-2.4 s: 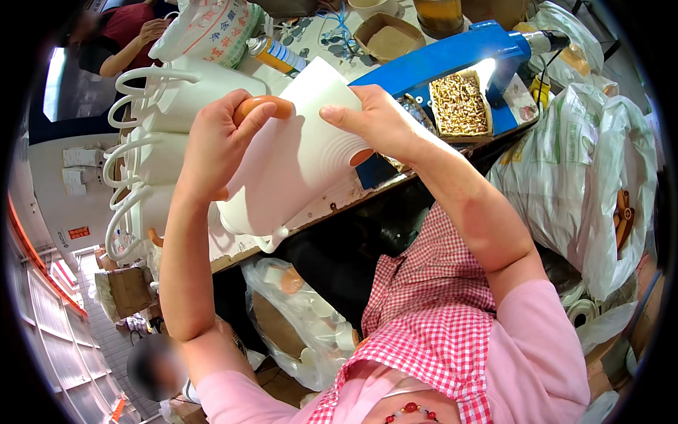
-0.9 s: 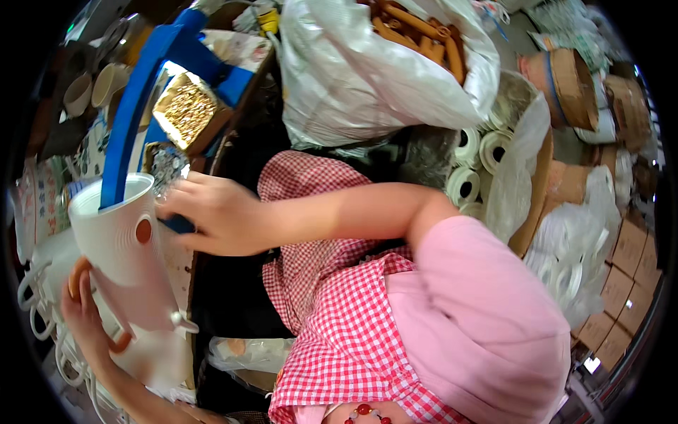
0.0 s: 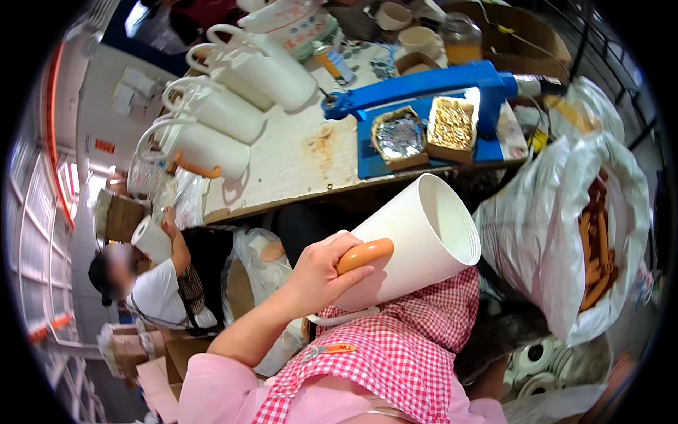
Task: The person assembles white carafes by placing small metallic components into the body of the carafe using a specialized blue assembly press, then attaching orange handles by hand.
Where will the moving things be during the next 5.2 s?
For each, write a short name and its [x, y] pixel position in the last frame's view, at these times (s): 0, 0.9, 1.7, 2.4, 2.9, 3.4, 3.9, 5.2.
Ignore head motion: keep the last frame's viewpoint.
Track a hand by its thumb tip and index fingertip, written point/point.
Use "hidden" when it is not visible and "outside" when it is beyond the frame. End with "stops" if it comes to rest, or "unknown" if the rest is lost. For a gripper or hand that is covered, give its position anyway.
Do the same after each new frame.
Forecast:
white carafe body: [397, 246] [363, 225] [325, 223] [169, 206] [173, 232] stops
white carafe body: [278, 72] [278, 72] [278, 72] [278, 72] [278, 72] [265, 75] [347, 263] [370, 268]
white round base cap: hidden [414, 166] [461, 183] [208, 213] hidden hidden hidden [209, 189]
left hand: [369, 272]/[366, 250] [325, 274]/[323, 254] [344, 287]/[339, 255] [201, 200]/[199, 200] [234, 164]/[228, 141] [211, 69]/[212, 53] [207, 234]/[204, 223] [281, 240]/[285, 233]
right hand: [503, 330]/[511, 332] [404, 241]/[419, 171] [454, 125]/[441, 136] [440, 165]/[429, 179] [446, 213]/[442, 218] [374, 228]/[372, 226] [397, 233]/[402, 232] [328, 81]/[327, 80]

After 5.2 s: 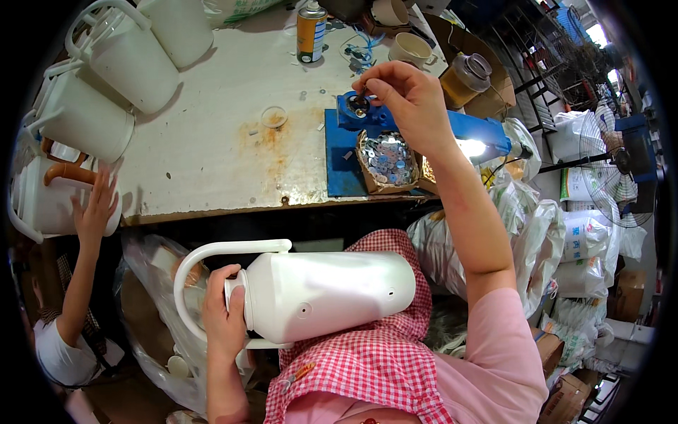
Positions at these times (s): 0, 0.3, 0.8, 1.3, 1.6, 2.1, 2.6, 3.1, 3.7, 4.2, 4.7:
white carafe body: [323, 293] [325, 293] [324, 295] [324, 291] [326, 291] [252, 277] [305, 127] [389, 127] [391, 131] [379, 120] [368, 108]
left hand: [240, 286]/[237, 270] [242, 285]/[239, 269] [238, 285]/[238, 269] [240, 282]/[239, 267] [240, 284]/[239, 270] [136, 307]/[149, 301] [161, 125]/[181, 116] [276, 96]/[289, 97] [279, 98]/[293, 101] [349, 87]/[349, 61] [337, 80]/[333, 60]
right hand: [370, 83]/[363, 79] [376, 83]/[369, 77] [386, 161]/[381, 156] [402, 114]/[403, 106] [375, 91]/[379, 84] [374, 206]/[362, 207] [426, 103]/[413, 96] [492, 130]/[482, 116] [487, 129]/[477, 117] [548, 246]/[548, 241] [512, 246]/[517, 242]

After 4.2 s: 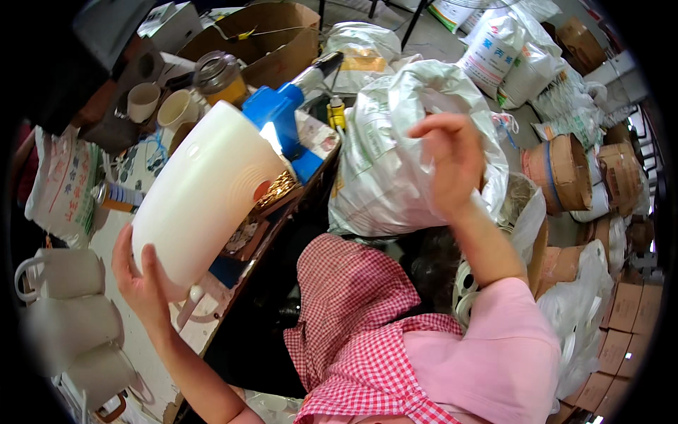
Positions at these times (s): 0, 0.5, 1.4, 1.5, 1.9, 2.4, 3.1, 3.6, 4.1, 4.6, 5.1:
white carafe body: [207, 196] [199, 192] [194, 207] [182, 227] [183, 239] [192, 238] [180, 238] [182, 250] [189, 225] [171, 212] [198, 354]
orange handle: hidden [429, 114] [290, 147] [188, 198] [174, 206] [168, 208] [134, 224] [135, 226] [149, 181] [85, 190] [137, 373]
left hand: [144, 244]/[128, 227] [138, 246]/[127, 231] [160, 236]/[134, 225] [160, 240]/[134, 229] [161, 233]/[136, 228] [164, 227]/[139, 222] [168, 232]/[134, 225] [168, 236]/[134, 230] [162, 232]/[131, 223] [83, 226]/[92, 233] [150, 398]/[149, 398]
right hand: [423, 136]/[423, 125] [430, 131]/[432, 122] [273, 164]/[253, 131] [153, 218]/[161, 195] [125, 217]/[140, 212] [123, 219]/[141, 203] [141, 240]/[134, 212] [142, 243]/[136, 215] [229, 87]/[254, 66] [272, 117]/[272, 125] [266, 179]/[266, 175]

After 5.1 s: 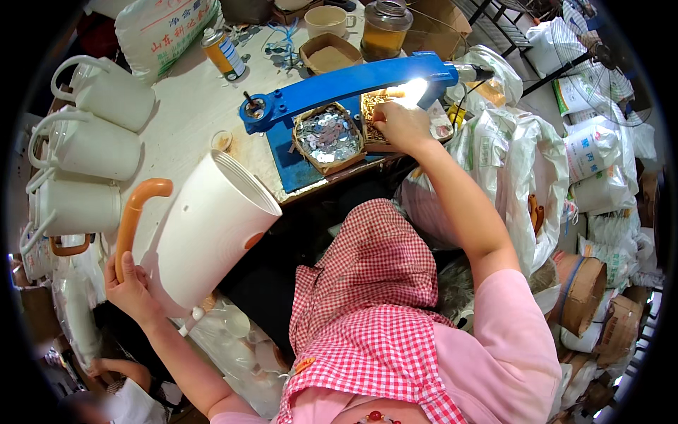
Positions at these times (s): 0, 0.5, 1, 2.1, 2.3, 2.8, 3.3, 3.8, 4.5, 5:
white carafe body: [207, 235] [213, 230] [214, 231] [209, 230] [214, 244] [215, 227] [213, 229] [213, 132] [233, 132] [235, 140]
orange handle: [129, 217] [148, 219] [151, 223] [159, 222] [169, 225] [158, 217] [152, 224] [155, 102] [184, 83] [199, 81]
left hand: [124, 250]/[123, 250] [140, 251]/[134, 250] [143, 253]/[137, 254] [155, 257]/[140, 255] [169, 250]/[153, 249] [154, 247]/[144, 250] [149, 251]/[140, 253] [144, 129]/[126, 134] [190, 87]/[172, 96] [218, 76]/[203, 89]
right hand: [378, 124]/[379, 120] [355, 112]/[355, 100] [260, 86]/[254, 76] [314, 135]/[316, 128] [332, 145]/[333, 140] [271, 80]/[269, 72] [271, 98]/[270, 94] [277, 101]/[267, 98] [281, 93]/[274, 101] [270, 90]/[264, 95]

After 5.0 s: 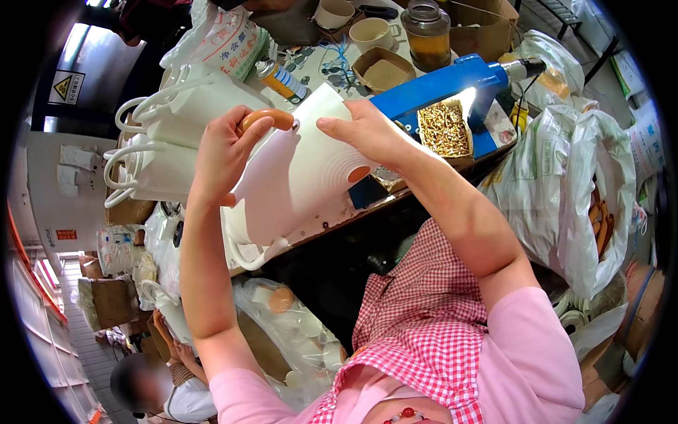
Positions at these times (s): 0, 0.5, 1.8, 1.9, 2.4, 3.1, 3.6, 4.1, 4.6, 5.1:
white carafe body: [297, 170] [294, 174] [302, 242] [312, 241] [388, 254] [413, 294] [401, 287] [390, 306] [152, 244] [168, 243]
orange handle: [254, 123] [263, 126] [263, 291] [282, 302] [403, 307] [377, 343] [394, 326] [358, 350] [152, 259] [158, 260]
white round base cap: hidden hidden hidden hidden [550, 298] [483, 221] [474, 217] [492, 210] [202, 244] [208, 241]
left hand: [269, 118]/[260, 128] [282, 125]/[261, 131] [256, 259]/[264, 236] [267, 274]/[275, 246] [375, 301]/[371, 270] [388, 337]/[383, 315] [401, 334]/[396, 308] [389, 346]/[371, 320] [187, 254]/[185, 252] [125, 167]/[104, 164]
right hand: [320, 122]/[319, 124] [317, 121]/[316, 117] [547, 304]/[548, 303] [556, 308]/[555, 309] [557, 307]/[555, 307] [484, 293]/[489, 240] [467, 271]/[471, 234] [469, 154]/[439, 173] [427, 190]/[415, 210] [408, 231]/[400, 238]

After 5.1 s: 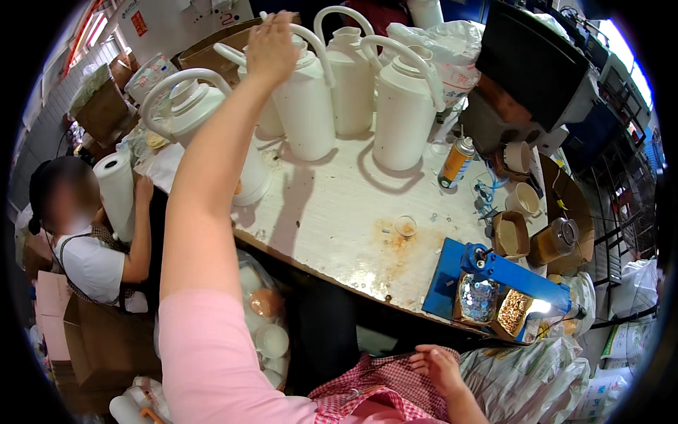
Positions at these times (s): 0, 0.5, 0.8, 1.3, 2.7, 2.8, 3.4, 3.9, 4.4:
white carafe body: [304, 106] [383, 285] [370, 368] [386, 371] [391, 366] stops
orange handle: [224, 158] [228, 167] [231, 172] stops
left hand: [295, 49]/[289, 20] [223, 166]/[243, 125] [292, 315]/[297, 305] [327, 347]/[315, 315] [342, 338]/[331, 306] [346, 339]/[332, 306] [348, 341]/[333, 306] [345, 339]/[334, 305] [350, 342]/[334, 305]
right hand: [434, 349]/[420, 347] [424, 345]/[416, 330] [438, 379]/[429, 380] [509, 297]/[514, 299] [517, 308]/[519, 303] [517, 298]/[518, 292] [500, 242]/[496, 238] [493, 278]/[495, 267] [471, 290]/[472, 284]

